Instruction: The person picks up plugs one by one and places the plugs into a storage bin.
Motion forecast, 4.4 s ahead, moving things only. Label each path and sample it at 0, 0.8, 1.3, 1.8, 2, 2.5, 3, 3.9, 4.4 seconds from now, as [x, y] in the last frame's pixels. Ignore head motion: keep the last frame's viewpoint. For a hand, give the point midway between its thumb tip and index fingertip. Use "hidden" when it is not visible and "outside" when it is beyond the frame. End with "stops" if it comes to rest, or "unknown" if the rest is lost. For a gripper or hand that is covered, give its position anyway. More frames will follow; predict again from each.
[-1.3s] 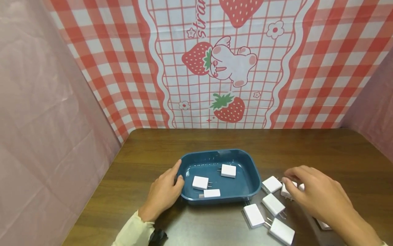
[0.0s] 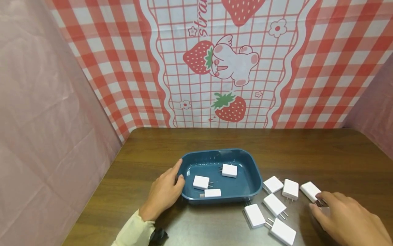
white charger plug: hidden [323, 216] [324, 217] [324, 217] [324, 217] [323, 217] [324, 218] [322, 212] [316, 208]
right hand: [314, 201] [322, 212] [322, 213] [322, 212] [321, 212] [322, 213] [321, 214] [318, 206] [316, 203]

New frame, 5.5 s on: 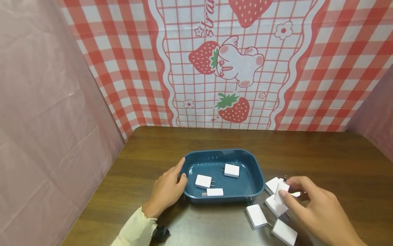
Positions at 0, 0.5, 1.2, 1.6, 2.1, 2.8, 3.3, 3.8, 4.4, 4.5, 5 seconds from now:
white charger plug: [282, 191] [265, 179] [250, 175] [248, 176] [244, 189] stops
right hand: [286, 189] [270, 177] [254, 175] [251, 177] [251, 178] [251, 178] [256, 178] [268, 183] [282, 190] [285, 190] [298, 188]

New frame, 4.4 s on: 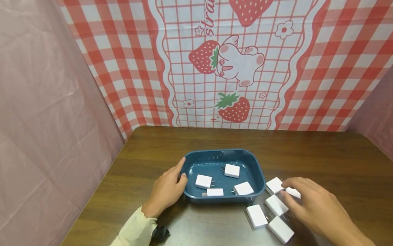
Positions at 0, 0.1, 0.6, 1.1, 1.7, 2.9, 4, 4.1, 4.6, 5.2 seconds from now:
white charger plug: [317, 194] [317, 194] [317, 194] [317, 194] [313, 192] [312, 192] [303, 179] [301, 177] [283, 167] [262, 165]
right hand: [282, 190] [285, 190] [298, 188] [304, 187] [306, 189] [310, 189] [300, 175] [298, 173] [280, 164] [260, 163]

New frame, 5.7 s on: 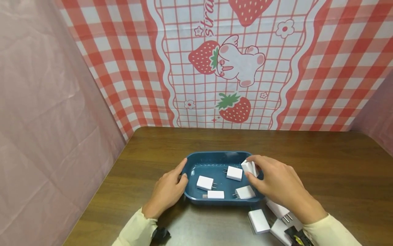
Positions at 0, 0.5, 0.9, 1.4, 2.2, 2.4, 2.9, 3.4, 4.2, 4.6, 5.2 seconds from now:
white charger plug: [249, 168] [239, 172] [234, 169] [226, 188] stops
right hand: [248, 168] [239, 172] [237, 171] [238, 172] [256, 178] [263, 179] [280, 186] [297, 189] [301, 198] [296, 193] [296, 192]

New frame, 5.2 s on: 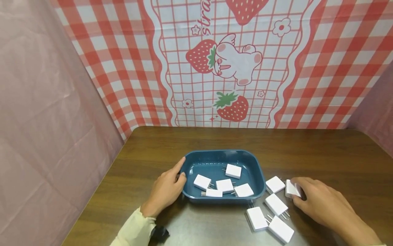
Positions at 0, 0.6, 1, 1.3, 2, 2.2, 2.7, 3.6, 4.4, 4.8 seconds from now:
white charger plug: [293, 189] [294, 190] [294, 180] [292, 176] [271, 163] [259, 163] [239, 164] [223, 170] [215, 168] [215, 168]
right hand: [294, 190] [294, 188] [295, 179] [295, 174] [273, 163] [262, 164] [242, 165] [228, 161] [245, 165] [257, 172]

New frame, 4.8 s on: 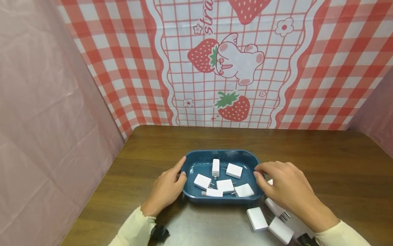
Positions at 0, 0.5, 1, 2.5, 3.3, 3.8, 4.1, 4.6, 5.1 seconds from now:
white charger plug: [274, 207] [274, 207] [274, 207] [275, 203] [275, 204] [275, 204] [275, 204] [279, 201] [282, 192]
right hand: [258, 173] [274, 179] [281, 187] [273, 203] [271, 203] [272, 203] [272, 203] [277, 201] [279, 188]

